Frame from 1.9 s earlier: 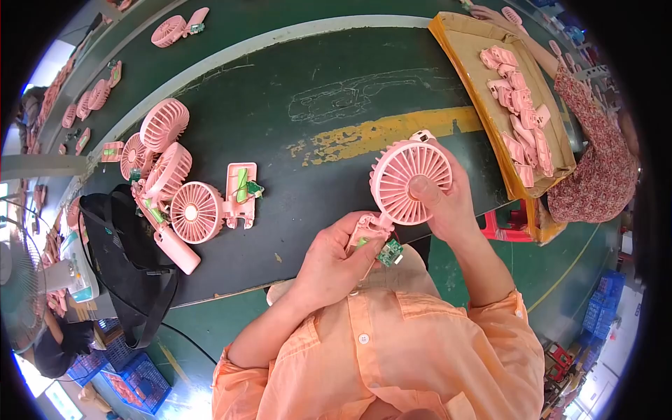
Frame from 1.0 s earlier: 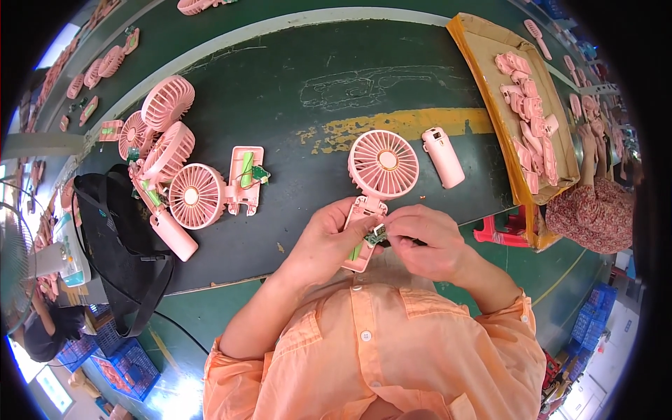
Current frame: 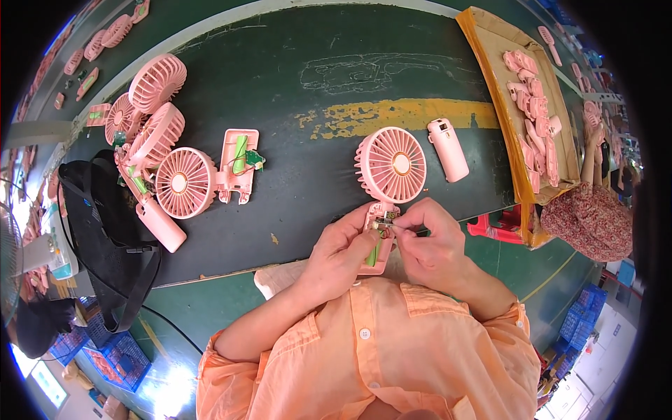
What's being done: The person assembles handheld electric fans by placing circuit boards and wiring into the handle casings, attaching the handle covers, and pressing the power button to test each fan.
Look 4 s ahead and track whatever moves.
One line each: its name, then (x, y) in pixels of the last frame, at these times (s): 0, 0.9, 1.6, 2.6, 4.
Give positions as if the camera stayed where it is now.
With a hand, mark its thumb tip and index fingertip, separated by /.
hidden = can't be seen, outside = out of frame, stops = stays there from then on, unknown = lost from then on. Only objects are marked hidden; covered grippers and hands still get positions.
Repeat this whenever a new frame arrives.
pink handheld fan: (388, 181) (374, 175) (374, 172) (352, 157) (367, 152)
pink handle cover: (447, 149) (447, 149) (447, 149) (446, 147) (376, 205)
left hand: (374, 231)/(393, 211) (373, 210)/(387, 209) (373, 209)/(388, 210) (366, 195)/(381, 190) (380, 200)/(384, 182)
right hand: (400, 229)/(408, 239) (406, 215)/(406, 210) (400, 246)/(395, 224) (436, 172)/(445, 168) (380, 230)/(391, 222)

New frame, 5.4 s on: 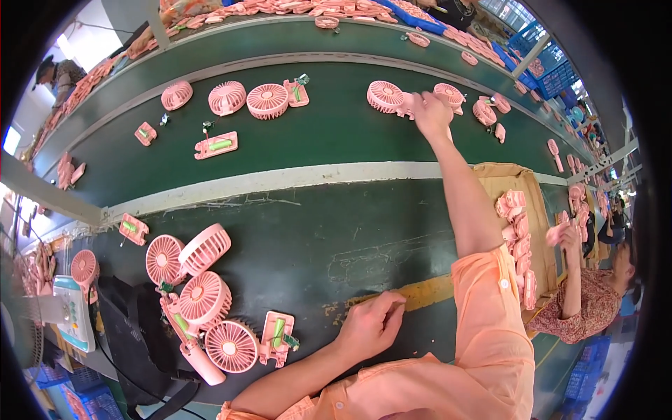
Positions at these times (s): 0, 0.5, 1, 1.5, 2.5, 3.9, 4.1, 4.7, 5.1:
pink handheld fan: (390, 99) (421, 88) (456, 214) (447, 325) (408, 366) (389, 358) (389, 359) (389, 358) (386, 353)
left hand: (400, 308)/(401, 299) (401, 305)/(400, 293) (407, 310)/(379, 261) (368, 346)/(373, 326) (388, 372)/(391, 374) (379, 372)/(390, 358) (377, 377)/(392, 360) (377, 376)/(394, 362) (376, 369)/(390, 358)
right hand: (410, 97)/(420, 99) (408, 92)/(440, 84) (450, 252)/(491, 178) (468, 341)/(445, 291) (404, 359)/(410, 325) (402, 375)/(410, 382) (400, 375)/(409, 382) (397, 377)/(400, 381) (392, 370)/(395, 373)

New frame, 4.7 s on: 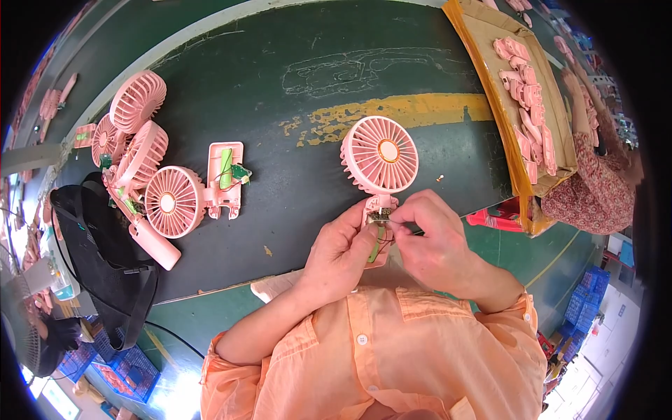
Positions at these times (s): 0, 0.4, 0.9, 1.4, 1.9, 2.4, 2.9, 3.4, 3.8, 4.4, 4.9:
pink handheld fan: (380, 171) (374, 168) (372, 168) (371, 166) (360, 164) (351, 150) (352, 147) (362, 147) (364, 146) (355, 149) (444, 191)
pink handle cover: hidden hidden hidden hidden (541, 176) (531, 170) (433, 176) (383, 201) (366, 197) (367, 220) (393, 248)
left hand: (373, 227)/(395, 206) (372, 216)/(388, 202) (370, 201)/(387, 201) (371, 201)/(386, 203) (362, 200)/(376, 200) (355, 183)/(370, 179) (358, 186)/(374, 176) (376, 202)/(386, 176) (380, 195)/(388, 186) (374, 194)/(386, 190) (409, 256)/(395, 236)
right hand: (402, 230)/(407, 234) (394, 220)/(399, 223) (404, 216)/(400, 202) (400, 233)/(398, 217) (426, 220)/(420, 207) (523, 136)/(524, 132) (430, 196)/(433, 185) (379, 225)/(392, 222) (373, 227)/(380, 217) (375, 238)/(384, 223) (405, 246)/(394, 205)

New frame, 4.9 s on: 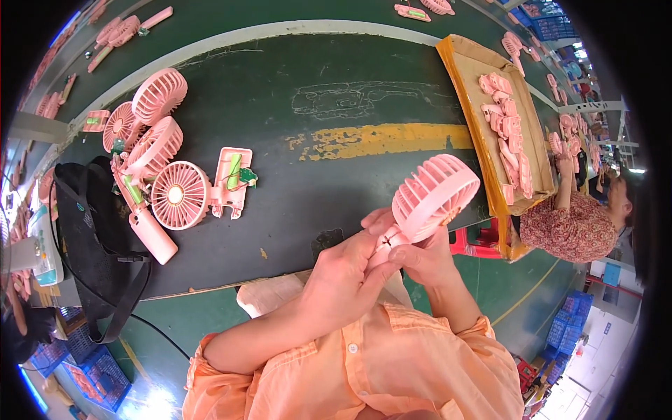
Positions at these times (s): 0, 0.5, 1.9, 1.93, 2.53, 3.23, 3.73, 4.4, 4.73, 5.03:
pink handheld fan: (426, 205) (433, 205) (403, 180) (403, 183) (385, 205) (367, 168) (356, 167) (360, 172) (349, 166) (351, 166)
pink handle cover: (382, 250) (385, 252) (370, 232) (372, 238) (367, 270) (388, 233) (398, 192) (406, 177) (402, 190) (408, 197)
left hand: (395, 263)/(382, 246) (394, 257)/(377, 240) (374, 238)/(371, 234) (375, 241)/(372, 236) (397, 258)/(399, 245) (385, 226)/(378, 203) (357, 200)/(368, 200) (358, 211)/(365, 209) (354, 200)/(365, 194) (356, 209)/(365, 192)
right hand: (392, 251)/(382, 216) (398, 252)/(387, 209) (405, 179)/(392, 149) (411, 174)/(397, 145) (380, 197)/(393, 159) (381, 215)/(370, 210) (394, 193)/(404, 193) (374, 219)/(377, 224) (395, 210)/(412, 208) (401, 218)/(414, 218)

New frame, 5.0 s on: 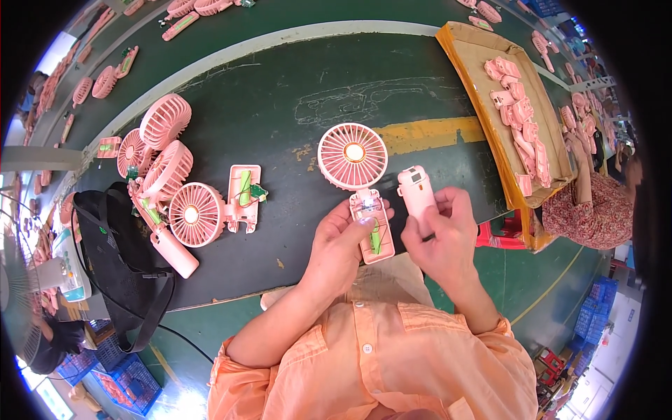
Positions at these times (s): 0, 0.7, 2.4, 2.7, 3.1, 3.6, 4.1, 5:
pink handheld fan: (356, 173) (360, 173) outside outside stops
pink handheld fan: (214, 4) (214, 4) (214, 4) outside hidden outside (436, 132) (407, 194)
pink handle cover: (419, 198) (374, 220) hidden (413, 17) (413, 17) (413, 17) (413, 17) hidden
left hand: (367, 214)/(376, 197) (376, 214)/(384, 199) (381, 151)/(380, 135) (379, 151)/(380, 141) (380, 149)/(373, 126) (396, 159)/(355, 97) (331, 176)/(353, 175) (387, 224)/(395, 227)
right hand: (414, 220)/(426, 219) (370, 242)/(380, 232) (376, 8)/(380, 1) outside outside (364, 23)/outside (464, 141)/(426, 83) (405, 187)/(408, 158)

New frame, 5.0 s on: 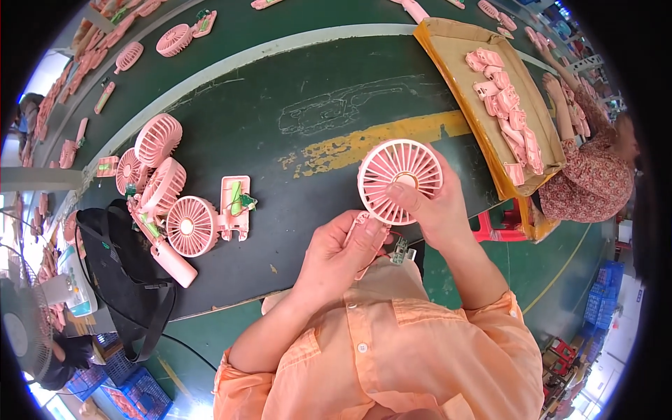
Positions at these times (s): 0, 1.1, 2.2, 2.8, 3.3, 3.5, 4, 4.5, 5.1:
pink handheld fan: (396, 193) (369, 197) (362, 198) (362, 197) (359, 194) (360, 193) (360, 194) (354, 192) (343, 177)
left hand: (376, 224)/(386, 227) (370, 247)/(383, 225) (367, 243)/(379, 227) (368, 237)/(379, 233) (361, 225)/(377, 221) (362, 224)/(377, 222) (363, 225)/(377, 223) (358, 222)/(374, 221) (348, 206)/(363, 202)
right hand: (389, 185)/(392, 156) (395, 238)/(406, 245) (384, 240)/(392, 246) (383, 235)/(391, 244) (393, 230)/(390, 224) (402, 237)/(388, 222) (391, 240)/(386, 236) (389, 267)/(382, 244) (514, 173)/(519, 174)

